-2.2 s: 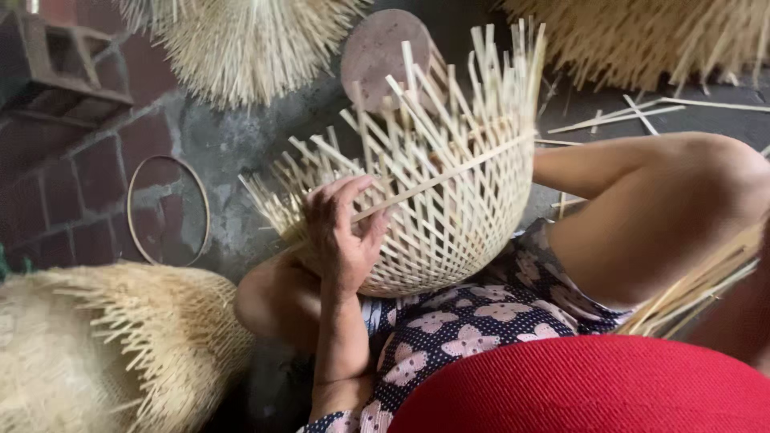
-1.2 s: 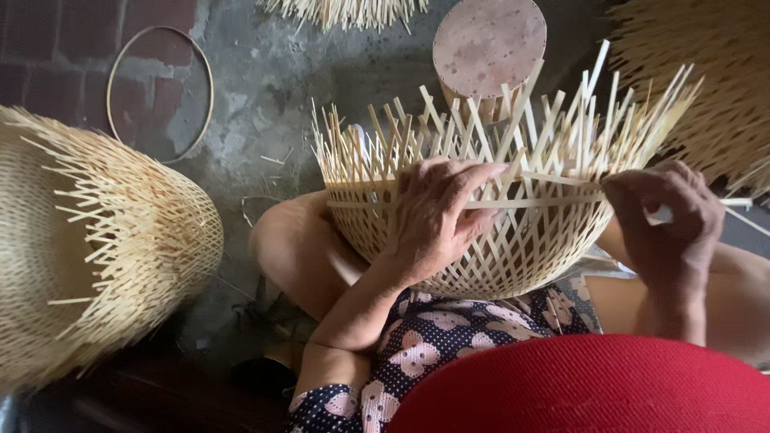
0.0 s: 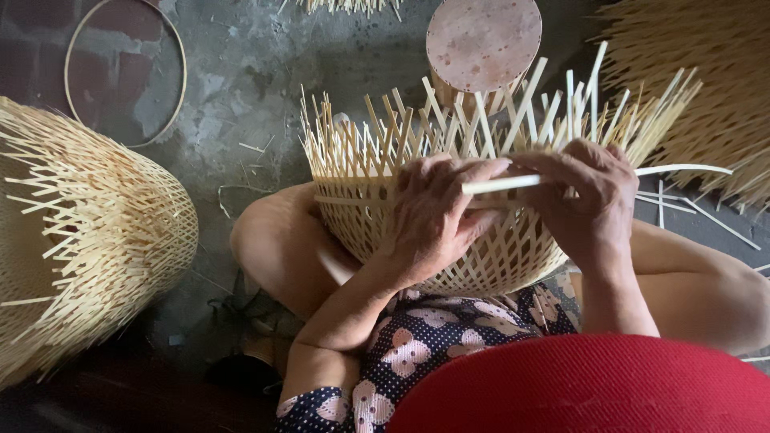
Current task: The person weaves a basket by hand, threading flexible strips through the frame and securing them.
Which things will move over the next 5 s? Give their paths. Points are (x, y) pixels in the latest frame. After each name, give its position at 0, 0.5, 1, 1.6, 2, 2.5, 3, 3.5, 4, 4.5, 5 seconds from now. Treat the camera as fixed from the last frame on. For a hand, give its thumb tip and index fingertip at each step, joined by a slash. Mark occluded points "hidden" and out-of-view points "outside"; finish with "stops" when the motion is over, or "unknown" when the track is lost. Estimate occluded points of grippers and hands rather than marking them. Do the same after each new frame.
woven bamboo basket: (463, 210) (466, 210) (466, 211) (464, 212) (472, 203) (504, 172) (532, 175) (423, 209) (469, 225) (469, 227) (463, 231)
long bamboo strip: (596, 174) (625, 188) (609, 190) (608, 167) (622, 160) (634, 131) (649, 122) (498, 155) (608, 197) (678, 209) (694, 212)
glue bottle with red nozzle: hidden hidden hidden hidden hidden hidden (622, 235) (621, 283) (716, 246) (566, 211) (555, 203)
left hand: (500, 213)/(493, 163) (502, 215)/(492, 164) (502, 218)/(492, 163) (504, 214)/(495, 161) (495, 207)/(498, 164) (461, 193)/(450, 154) (480, 173)/(461, 128) (357, 197)/(338, 155) (460, 226)/(453, 188) (492, 231)/(492, 187) (496, 229)/(490, 185)
right hand: (518, 176)/(521, 163) (609, 178)/(608, 182) (551, 184)/(557, 194) (559, 177)/(563, 169) (542, 182)/(552, 170) outside (612, 265)/(660, 253) (622, 256)/(637, 259) (683, 230)/(721, 207) (541, 228)/(568, 194) (549, 232)/(554, 185)

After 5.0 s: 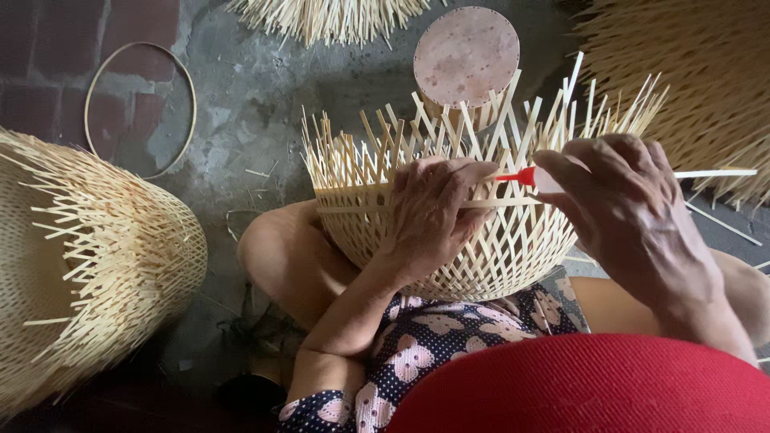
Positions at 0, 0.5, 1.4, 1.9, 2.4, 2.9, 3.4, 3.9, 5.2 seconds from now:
woven bamboo basket: (463, 214) (463, 211) (468, 211) (476, 203) (481, 206) (473, 209) (474, 212) (478, 212) (472, 212)
long bamboo strip: (680, 176) (690, 173) (686, 175) (619, 175) (629, 176) (618, 173) (631, 179) (645, 171) (647, 177)
right hand: (544, 207)/(544, 160) (545, 194)/(536, 157) (546, 196)/(540, 157) (618, 192)/(637, 154) (563, 189)/(572, 149) (616, 201)/(632, 167) (579, 179)/(586, 166) (512, 187)/(513, 158) (558, 156)/(567, 131)

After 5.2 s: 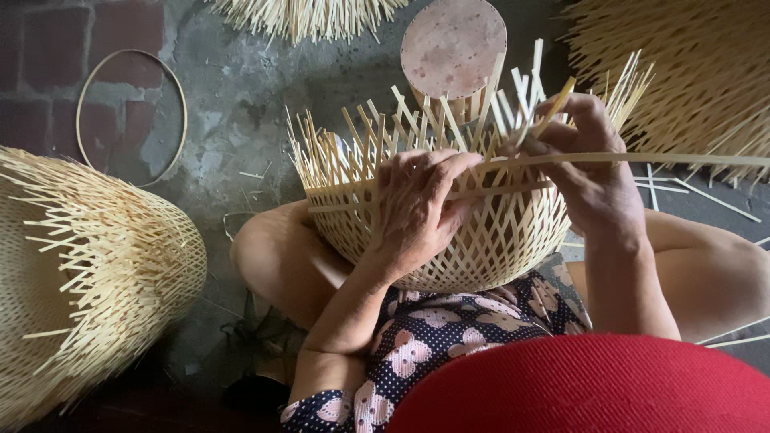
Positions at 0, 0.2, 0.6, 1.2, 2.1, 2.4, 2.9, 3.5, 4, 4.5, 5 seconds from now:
long bamboo strip: (626, 156) (623, 134) (622, 162) (636, 181) (629, 170) (628, 171) (628, 152) (619, 158) (623, 160) (719, 144) outside
right hand: (537, 140)/(545, 114) (533, 136)/(544, 105) (532, 143)/(530, 123) (503, 148)/(510, 130) (518, 157)/(520, 151) (499, 147)/(501, 149) (566, 167)/(567, 154) (568, 170)/(566, 162) (548, 174)/(570, 141) (491, 150)/(501, 135) (543, 166)/(540, 154)

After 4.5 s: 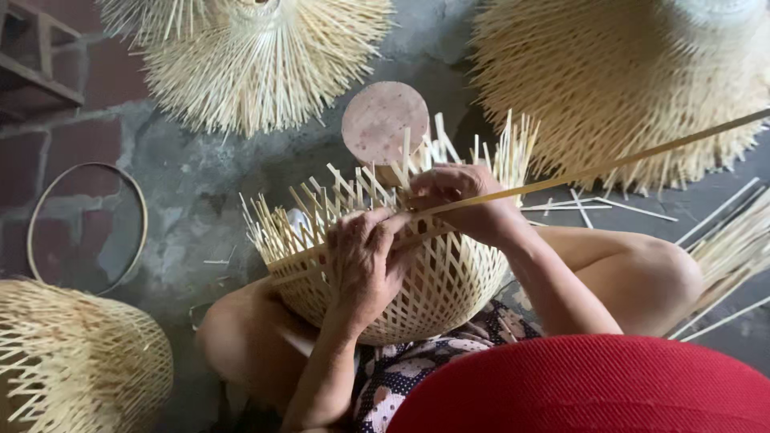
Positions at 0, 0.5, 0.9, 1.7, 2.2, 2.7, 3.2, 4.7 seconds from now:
woven bamboo basket: (397, 253) (388, 250) (388, 262) (388, 264) (391, 264) (401, 259) (390, 262) (408, 264)
long bamboo strip: (577, 176) (614, 161) (540, 180) (535, 155) (532, 152) (515, 170) (528, 151) (549, 147)
left hand: (418, 249)/(403, 216) (416, 240)/(404, 206) (413, 248)/(401, 217) (415, 248)/(397, 210) (400, 238)/(394, 211) (378, 223)/(373, 209) (381, 218)/(371, 203) (396, 219)/(380, 207)
right hand: (417, 206)/(423, 192) (461, 212)/(456, 203) (431, 213)/(432, 198) (429, 239)/(430, 212) (430, 238)/(428, 214) (434, 221)/(441, 213) (430, 227)/(429, 215) (422, 233)/(424, 223)

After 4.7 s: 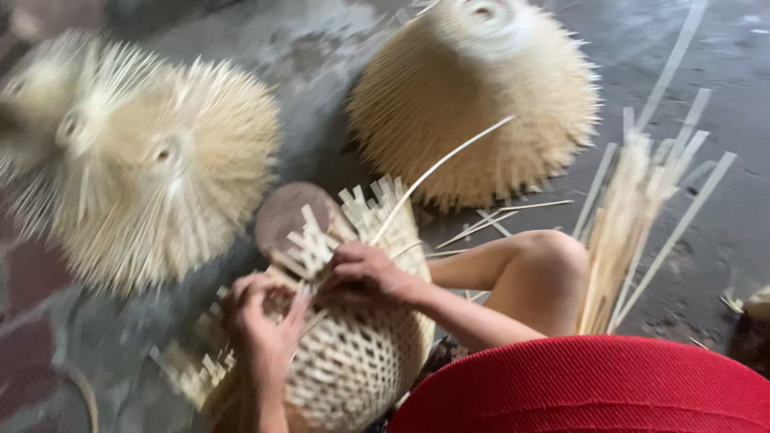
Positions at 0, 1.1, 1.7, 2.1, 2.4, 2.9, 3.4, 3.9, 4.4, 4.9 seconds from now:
woven bamboo basket: (325, 331) (315, 336) (325, 333) (325, 330) (323, 330) (327, 345) (343, 330) (342, 317) (337, 326) (345, 306)
long bamboo strip: (409, 192) (410, 234) (393, 249) (398, 234) (404, 236) (410, 226) (447, 238) (445, 232) (420, 249) (364, 268)
left hand: (304, 293)/(283, 288) (321, 321)/(291, 295) (324, 320)/(295, 297) (316, 320)/(290, 297) (318, 318)/(279, 296) (214, 404)/(173, 404) (212, 378)/(194, 376) (209, 380)/(198, 374) (214, 370)/(198, 364) (284, 330)/(254, 324)
right hand: (330, 297)/(329, 289) (373, 286)/(374, 278) (409, 259)/(414, 259) (411, 236)/(402, 218) (429, 233)/(414, 213) (404, 210)/(383, 215) (418, 205)/(395, 214) (431, 202)/(421, 207) (416, 217)/(397, 214) (429, 209)/(419, 209)

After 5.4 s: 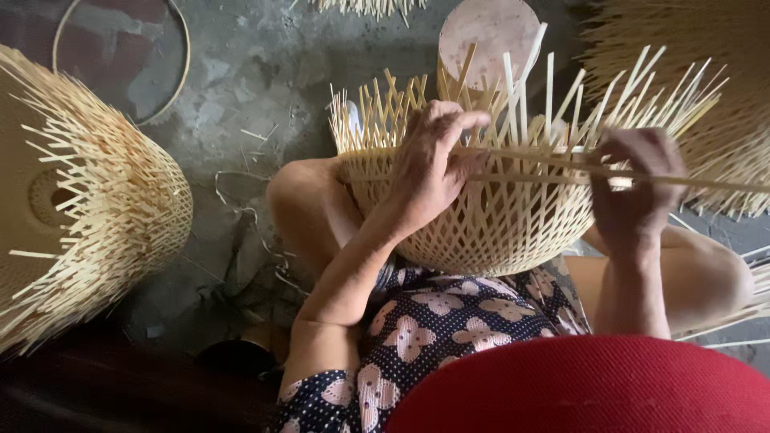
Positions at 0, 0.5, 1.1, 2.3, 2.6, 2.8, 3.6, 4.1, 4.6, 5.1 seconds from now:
woven bamboo basket: (487, 183) (492, 188) (500, 193) (484, 193) (485, 191) (492, 193) (493, 194) (476, 208) (486, 205) (501, 214)
long bamboo strip: (614, 173) (622, 182) (612, 197) (630, 211) (648, 182) (709, 190) (714, 197) (701, 182) (718, 177) (735, 172)
left hand: (482, 155)/(481, 118) (489, 173)/(489, 142) (505, 169)/(506, 140) (533, 182)/(526, 139) (520, 173)/(521, 126) (522, 176)/(526, 134) (524, 179)/(528, 133) (512, 169)/(518, 124) (516, 173)/(519, 112) (496, 167)/(474, 117)
right hand: (590, 143)/(600, 128) (509, 166)/(517, 164) (531, 167)/(524, 153) (542, 169)/(551, 169) (550, 167)/(546, 165) (539, 163)/(545, 153) (534, 179)/(549, 131) (569, 187)/(582, 182) (570, 184)/(583, 180) (575, 182)/(587, 177)

